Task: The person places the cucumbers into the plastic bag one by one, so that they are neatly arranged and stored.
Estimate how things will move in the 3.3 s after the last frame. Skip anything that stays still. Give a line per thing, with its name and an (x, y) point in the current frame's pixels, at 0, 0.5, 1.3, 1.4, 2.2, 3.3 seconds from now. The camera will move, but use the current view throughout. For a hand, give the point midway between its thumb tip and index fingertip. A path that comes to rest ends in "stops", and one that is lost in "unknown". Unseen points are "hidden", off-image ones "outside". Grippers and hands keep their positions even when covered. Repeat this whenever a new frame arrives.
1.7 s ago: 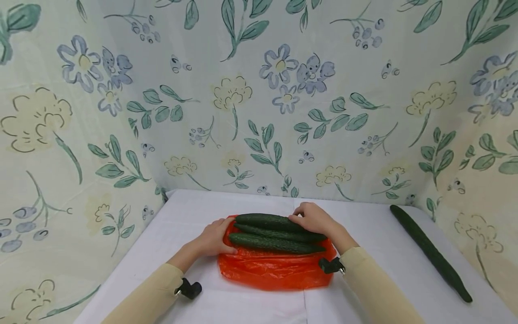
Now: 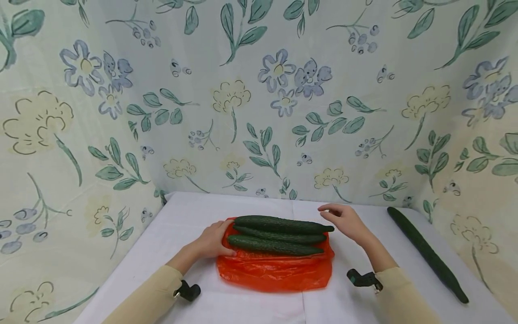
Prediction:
right hand: (324, 214) (346, 211) (376, 215) (381, 216) (402, 223) (428, 231)

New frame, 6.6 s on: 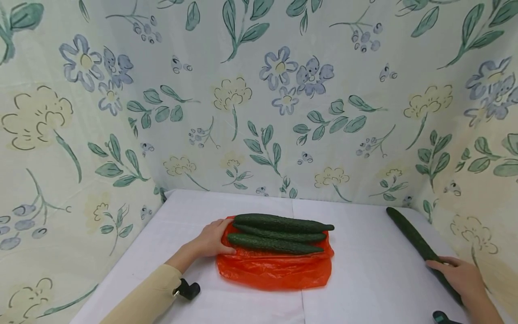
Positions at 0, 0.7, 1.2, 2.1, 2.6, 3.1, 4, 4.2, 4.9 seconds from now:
long dark green cucumber: (425, 252) (427, 252) (424, 248) (419, 240) (414, 236) (406, 233) (390, 229) (382, 227) (366, 225)

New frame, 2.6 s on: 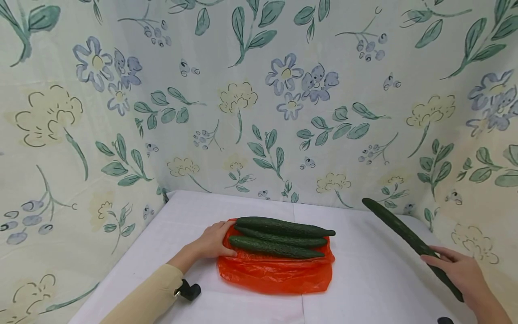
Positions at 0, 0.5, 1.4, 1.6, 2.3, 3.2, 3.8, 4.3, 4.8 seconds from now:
long dark green cucumber: (415, 243) (408, 239) (392, 235) (384, 233) (368, 230) (333, 229) (307, 231) (295, 232) (286, 232)
right hand: (433, 252) (427, 246) (407, 241) (402, 240) (384, 237) (352, 236) (328, 237) (313, 237) (303, 236)

